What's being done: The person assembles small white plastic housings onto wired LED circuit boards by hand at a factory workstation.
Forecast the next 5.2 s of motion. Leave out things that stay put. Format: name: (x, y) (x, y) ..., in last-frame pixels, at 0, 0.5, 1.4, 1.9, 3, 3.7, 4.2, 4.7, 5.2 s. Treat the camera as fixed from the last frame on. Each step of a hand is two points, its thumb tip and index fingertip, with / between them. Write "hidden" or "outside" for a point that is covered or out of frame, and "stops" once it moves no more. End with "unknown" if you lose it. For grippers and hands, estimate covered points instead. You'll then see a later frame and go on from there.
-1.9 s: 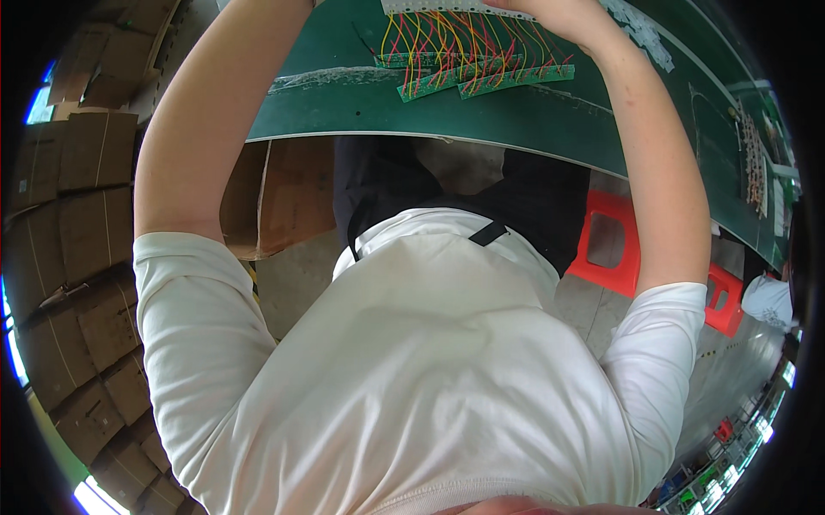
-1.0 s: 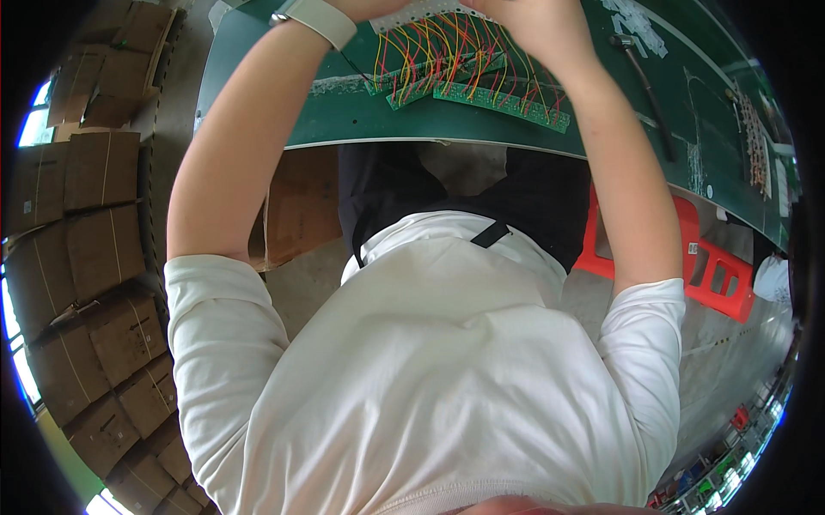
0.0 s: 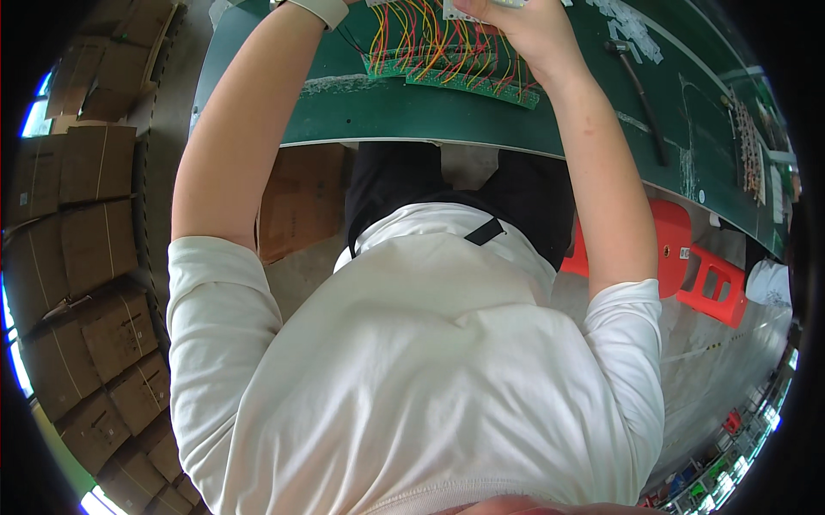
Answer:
green circuit strip with wired white LED boards: (474, 75) (471, 62) (434, 50) (432, 54) (450, 74) (455, 75) (448, 76) (452, 87) (449, 87)
green circuit strip with wired white LED boards: (425, 59) (415, 41) (414, 56) (412, 61) (428, 65) (438, 63) (434, 70) (437, 81) (434, 81)
green circuit strip with wired white LED boards: (402, 51) (398, 48) (425, 63) (423, 67) (438, 71) (446, 72) (442, 83) (446, 100) (443, 99)
left hand: outside outside (399, 7)/(403, 2) (404, 7)/(405, 12) (412, 10)/(403, 14) (422, 23)/(417, 23) (412, 16)/(412, 14) (430, 9)/outside (430, 6)/(430, 9)
right hand: (458, 3)/outside (446, 12)/(450, 6) outside outside (439, 5)/outside (448, 19)/(448, 15) (449, 11)/(452, 7) (447, 7)/outside (454, 2)/outside

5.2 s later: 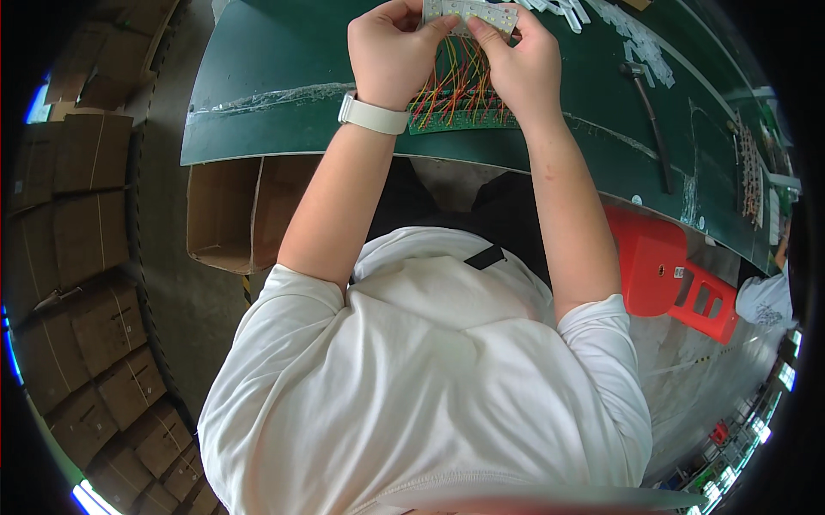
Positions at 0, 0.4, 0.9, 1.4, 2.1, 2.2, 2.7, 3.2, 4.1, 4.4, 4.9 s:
green circuit strip with wired white LED boards: (462, 103) (474, 104) (477, 104) (476, 105) (471, 94) (472, 94) (473, 96) (472, 93) (466, 95) (458, 88) (451, 81)
green circuit strip with wired white LED boards: (446, 95) (459, 97) (464, 97) (461, 92) (456, 86) (457, 86) (458, 86) (459, 85) (455, 85) (446, 78) (440, 73)
green circuit strip with wired white LED boards: (454, 116) (467, 115) (470, 114) (467, 110) (464, 104) (464, 104) (465, 103) (465, 103) (459, 104) (451, 97) (442, 91)
left hand: (448, 15)/(448, 18) (458, 16)/(460, 16) (458, 9)/(459, 1) (454, 2)/outside (467, 9)/(473, 10) (467, 8)/(472, 8) (460, 11)/(446, 11) (465, 12)/(464, 11) (450, 7)/(452, 9) outside outside
right hand: (475, 13)/(480, 10) (487, 23)/(481, 19) (493, 16)/(488, 14) (485, 9)/(496, 8) (472, 24)/(479, 19) (474, 22)/(478, 20) (486, 15)/(504, 17) (489, 17)/(485, 20) (485, 17)/(488, 17) (485, 9)/(484, 13) (494, 9)/(499, 9)

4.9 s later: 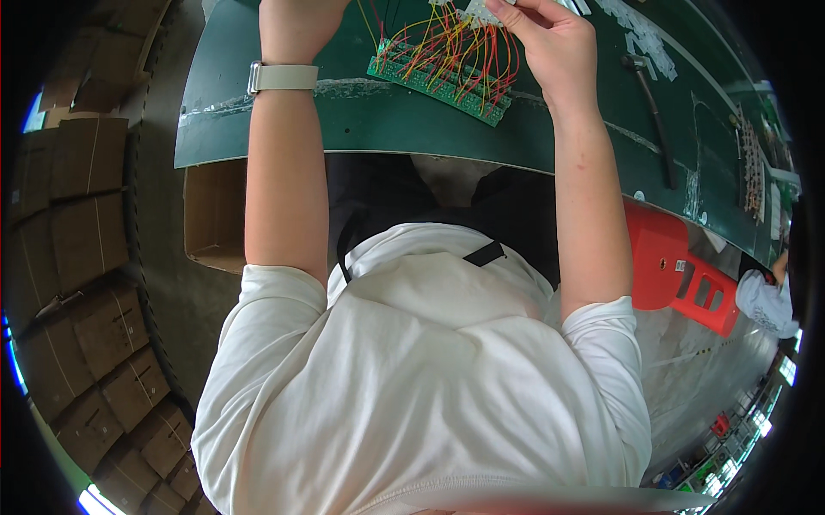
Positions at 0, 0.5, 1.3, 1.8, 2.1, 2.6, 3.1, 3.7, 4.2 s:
green circuit strip with wired white LED boards: (445, 75) (461, 78) (484, 105) (474, 107) (470, 104) (475, 99) (475, 97) (450, 73) (462, 56)
green circuit strip with wired white LED boards: (433, 67) (451, 83) (458, 102) (462, 113) (460, 110) (463, 110) (464, 108) (450, 79) (450, 79)
green circuit strip with wired white LED boards: (436, 85) (450, 97) (460, 113) (465, 124) (462, 123) (464, 123) (465, 121) (443, 90) (443, 90)
left hand: outside (456, 7)/(455, 5) (468, 8)/(461, 11) (475, 16)/(472, 21) (468, 5)/(466, 10) (478, 6)/(475, 12) outside (417, 37)/(411, 20) (417, 64)/(427, 48)
right hand: outside (475, 11)/(482, 12) (505, 12)/(514, 8) (505, 19)/(502, 19) (509, 12)/(511, 10) (514, 11)/(512, 11) (521, 5)/(525, 6) (575, 37)/(578, 33) (595, 89)/(592, 83)

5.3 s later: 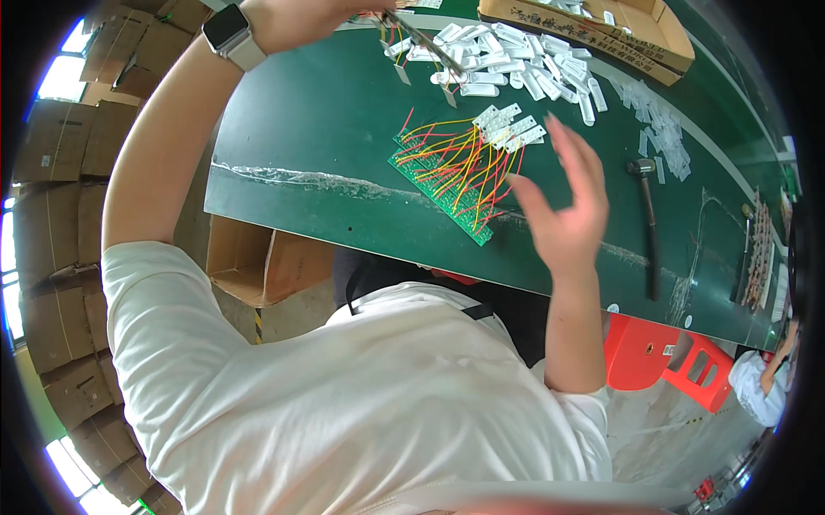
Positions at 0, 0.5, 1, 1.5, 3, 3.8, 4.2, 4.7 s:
green circuit strip with wired white LED boards: (420, 41) (410, 130) (368, 120) outside hidden hidden hidden hidden
green circuit strip with wired white LED boards: (454, 178) (454, 178) (454, 178) (455, 174) (460, 72) outside outside hidden
green circuit strip with wired white LED boards: (443, 193) (443, 193) (443, 193) (443, 193) (443, 193) (455, 166) (455, 163) (400, 155)
left hand: (360, 6)/(386, 2) (367, 110)/(401, 100) (352, 106)/(360, 128) outside (430, 1)/(443, 28) outside (388, 0)/(365, 3) (376, 138)/(389, 148)
right hand: (519, 170)/(546, 131) (446, 164)/(453, 137) (386, 184)/(376, 175) (456, 235)/(461, 197) (452, 146)/(474, 116) (468, 226)/(461, 204) (479, 218)/(483, 204) (388, 216)/(390, 201)

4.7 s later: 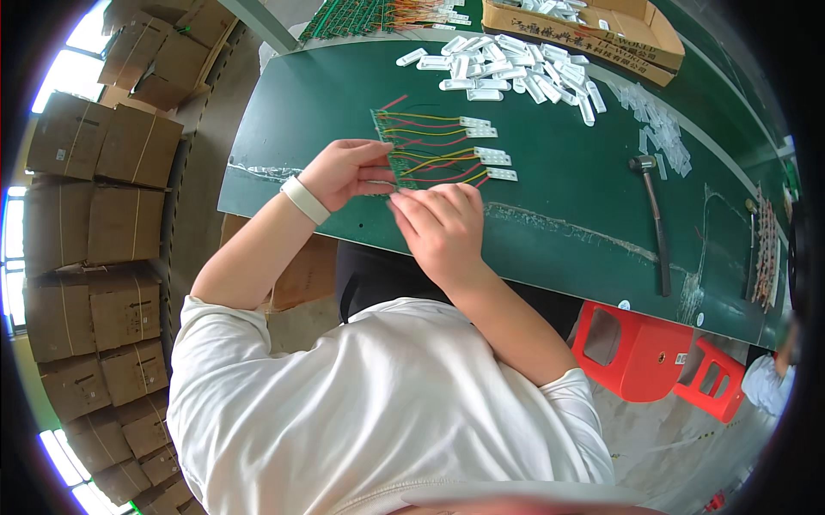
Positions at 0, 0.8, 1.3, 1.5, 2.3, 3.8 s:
green circuit strip with wired white LED boards: (407, 149) (398, 9) (397, 4) (409, 8) hidden hidden
left hand: (385, 138)/(398, 149) outside (389, 13)/(378, 18) (405, 84)/(399, 85) (666, 239)/(667, 227) (430, 272)/(418, 267)
right hand: (396, 209)/(398, 193) (566, 229)/(583, 215) (575, 225)/(589, 220) (573, 222)/(589, 219) (723, 318)/(740, 306) (782, 288)/(782, 289)

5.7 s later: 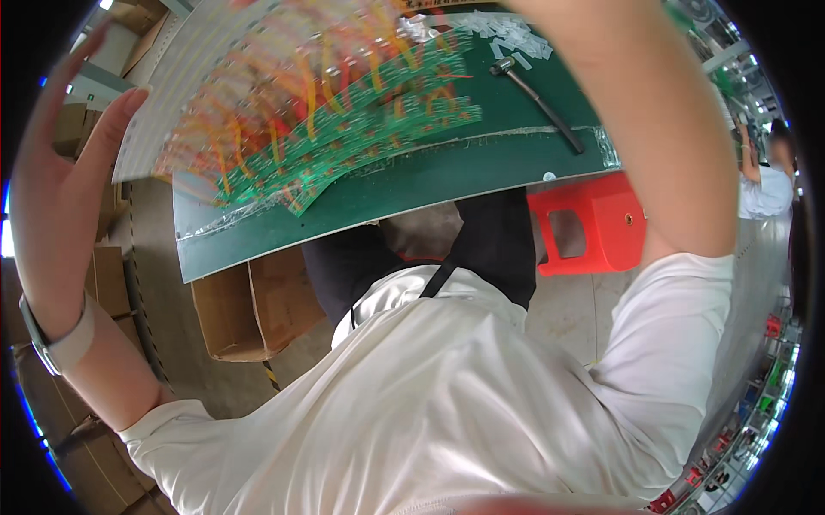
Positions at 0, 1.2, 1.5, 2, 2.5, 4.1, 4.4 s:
stack of white LED panels wired to green circuit strips: (303, 109) (140, 250) (145, 248) (154, 245) (157, 230) (152, 246) (156, 179)
shallow cardboard box of white housings: hidden (465, 12) (515, 11) (502, 8) outside stops
left hand: (121, 87)/(110, 41) (53, 250)/(63, 262) (53, 243)/(64, 253) (64, 244)/(70, 272) (74, 260)/(81, 276) (66, 280)/(72, 288) (92, 153)/(92, 174)
right hand: outside outside (569, 0)/(576, 6) outside (348, 15)/(347, 19) outside outside

